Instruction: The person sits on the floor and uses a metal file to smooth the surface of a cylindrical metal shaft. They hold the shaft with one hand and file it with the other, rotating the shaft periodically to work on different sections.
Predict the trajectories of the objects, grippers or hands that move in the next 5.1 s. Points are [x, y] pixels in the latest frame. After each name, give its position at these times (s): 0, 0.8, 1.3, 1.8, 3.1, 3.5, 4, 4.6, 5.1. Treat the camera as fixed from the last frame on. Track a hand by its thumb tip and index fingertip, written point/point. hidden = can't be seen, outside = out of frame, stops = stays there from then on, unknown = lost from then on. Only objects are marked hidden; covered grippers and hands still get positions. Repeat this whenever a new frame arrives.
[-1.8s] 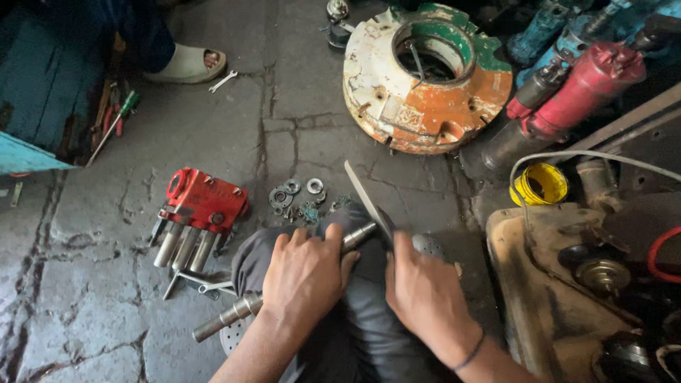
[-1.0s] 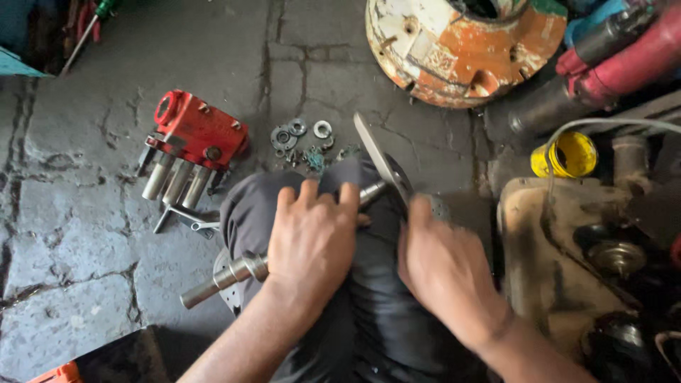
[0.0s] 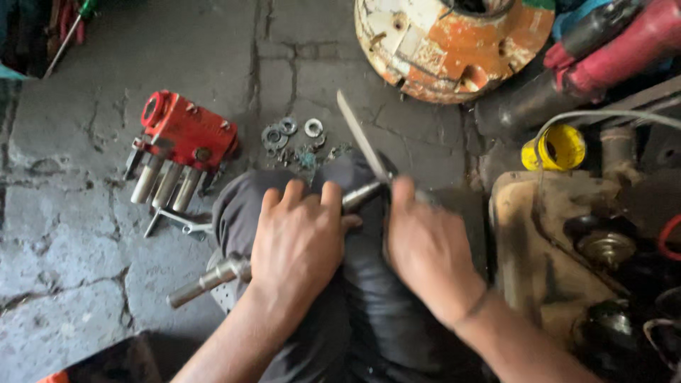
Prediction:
stepped steel shaft: [279, 243] [274, 240] [280, 235] [278, 228] [282, 229] [280, 233] [282, 235] [276, 247] [277, 239]
flat metal file: [387, 181] [400, 193] [390, 176] [397, 184] [397, 192] [399, 195] [392, 199] [402, 209] [400, 191]
left hand: [360, 220]/[329, 212] [358, 215]/[326, 206] [359, 214]/[325, 205] [361, 210]/[336, 196] [358, 215]/[331, 189] [350, 215]/[335, 180] [338, 225]/[338, 181] [338, 231]/[337, 185] [343, 218]/[337, 185]

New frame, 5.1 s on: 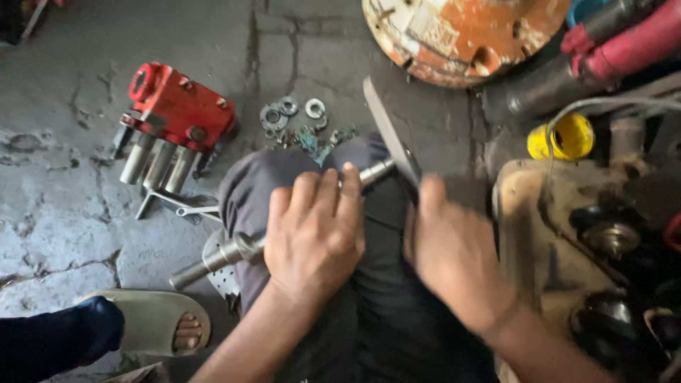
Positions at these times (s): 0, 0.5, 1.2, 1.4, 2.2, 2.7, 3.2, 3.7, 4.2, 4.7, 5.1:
stepped steel shaft: [284, 223] [289, 223] [294, 218] [298, 209] [316, 219] [316, 227] [310, 235] [310, 222] [286, 200] [278, 188] [280, 200]
flat metal file: [412, 176] [412, 167] [418, 157] [445, 153] [453, 182] [460, 191] [444, 195] [429, 207] [460, 222] [420, 186] [427, 191]
left hand: [354, 202]/[350, 166] [358, 204]/[349, 168] [359, 204]/[351, 171] [360, 212]/[355, 172] [368, 236]/[357, 191] [366, 238]/[347, 199] [363, 226]/[339, 210] [366, 243]/[346, 211] [370, 214]/[326, 203] [368, 163]/[342, 153] [378, 186]/[343, 174]
right hand: [413, 210]/[429, 200] [414, 201]/[432, 191] [421, 190]/[431, 176] [433, 167]/[430, 163] [434, 219]/[430, 206] [437, 249]/[433, 226] [426, 265]/[422, 241] [434, 196]/[421, 194] [450, 219]/[440, 188] [422, 224]/[431, 163] [425, 230]/[441, 179]

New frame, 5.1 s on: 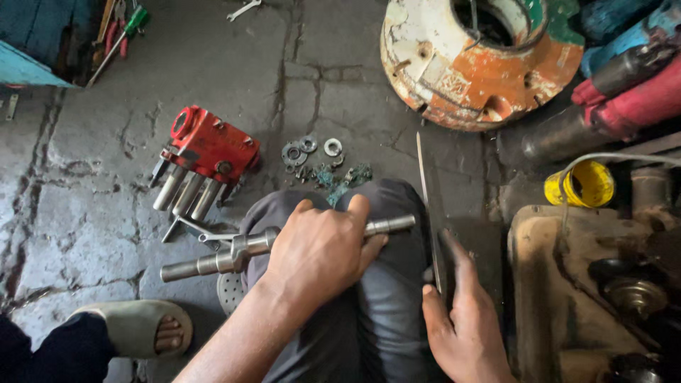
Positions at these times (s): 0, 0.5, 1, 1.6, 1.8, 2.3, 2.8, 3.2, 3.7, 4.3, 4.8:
stepped steel shaft: [288, 248] [289, 244] [283, 246] [297, 247] [295, 250] [299, 254] [295, 259] [299, 257] [293, 261] [297, 256] [298, 252]
flat metal file: [434, 245] [422, 226] [415, 236] [472, 264] [491, 256] [427, 229] [427, 220] [440, 231] [424, 233] [423, 224] [463, 257]
left hand: [384, 240]/[350, 226] [389, 234]/[357, 221] [387, 240]/[354, 215] [394, 243]/[358, 225] [391, 244]/[358, 233] [382, 240]/[361, 229] [386, 240]/[365, 221] [388, 240]/[368, 227] [386, 237]/[363, 232] [390, 230]/[366, 223] [389, 233]/[365, 226]
right hand: [430, 284]/[449, 234] [420, 248]/[440, 203] [408, 236]/[426, 182] [467, 253]/[467, 235] [474, 258]/[480, 235] [426, 253]/[442, 209] [426, 258]/[435, 189] [442, 276]/[455, 216] [426, 268]/[430, 202] [423, 256]/[426, 184] [453, 275]/[473, 222]

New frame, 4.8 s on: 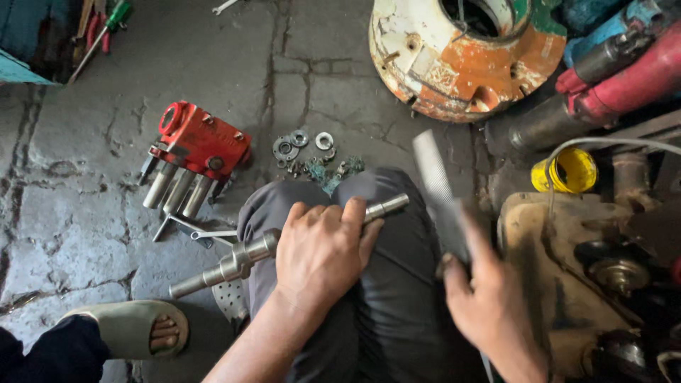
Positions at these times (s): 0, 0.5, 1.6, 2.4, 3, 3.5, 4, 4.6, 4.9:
stepped steel shaft: [289, 246] [294, 242] [292, 240] [294, 232] [293, 231] [295, 223] [288, 231] [283, 228] [284, 246]
flat metal file: [453, 243] [436, 218] [417, 192] [421, 200] [423, 211] [444, 223] [416, 201] [418, 221] [438, 239]
left hand: [379, 222]/[355, 217] [382, 220]/[353, 219] [384, 215]/[354, 206] [384, 208]/[349, 199] [380, 210]/[344, 191] [378, 216]/[344, 194] [376, 211]/[341, 193] [377, 207]/[344, 198] [377, 223]/[344, 211]
right hand: [444, 261]/[461, 208] [435, 247]/[450, 190] [418, 211]/[425, 150] [421, 226]/[432, 167] [422, 237]/[435, 181] [435, 237]/[453, 185] [418, 234]/[423, 172] [422, 239]/[424, 188] [437, 255]/[446, 202]

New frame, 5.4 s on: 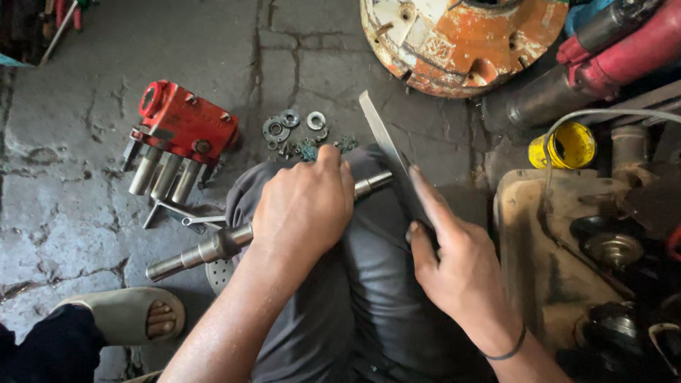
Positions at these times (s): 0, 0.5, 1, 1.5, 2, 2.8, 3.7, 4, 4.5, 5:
stepped steel shaft: [271, 226] [268, 231] [266, 230] [273, 231] [276, 221] [269, 224] [269, 215] [289, 213] [290, 213] [272, 213]
flat metal file: [411, 200] [400, 189] [390, 189] [410, 180] [431, 209] [386, 212] [400, 244] [454, 226] [430, 237] [408, 229]
left hand: [347, 167]/[326, 172] [349, 169]/[327, 175] [342, 169]/[326, 178] [346, 172]/[327, 180] [347, 172]/[327, 178] [344, 172]/[324, 176] [344, 166]/[323, 169] [349, 169]/[333, 173] [352, 169]/[335, 174] [355, 187]/[324, 191]
right hand: [413, 228]/[419, 168] [406, 230]/[406, 158] [398, 228]/[392, 154] [408, 202]/[410, 141] [423, 217]/[431, 170] [381, 227]/[385, 166] [393, 261]/[404, 196] [442, 253]/[464, 199] [420, 257]/[435, 201] [402, 243]/[415, 188]

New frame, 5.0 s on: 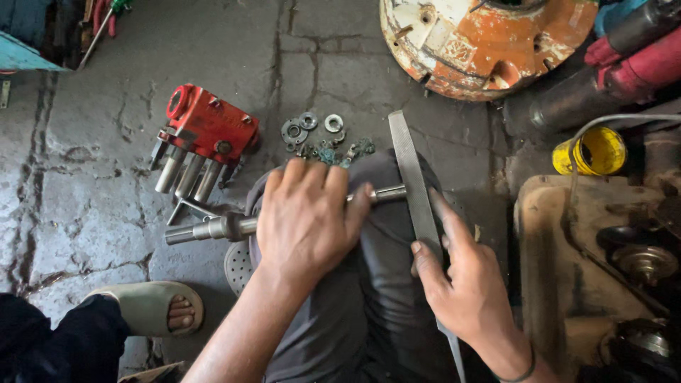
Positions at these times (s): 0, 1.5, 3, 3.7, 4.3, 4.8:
flat metal file: [425, 232] [506, 261] [499, 268] [488, 265] [486, 252] [474, 249]
left hand: [371, 189]/[339, 193] [370, 248]/[352, 227] [368, 247]/[349, 229] [370, 246]/[350, 228] [369, 243]/[352, 225] [370, 248]/[346, 229]
right hand: [418, 246]/[432, 191] [468, 264]/[476, 239] [472, 280]/[475, 264] [469, 266]/[476, 254] [442, 254]/[452, 233] [450, 252]/[458, 236]

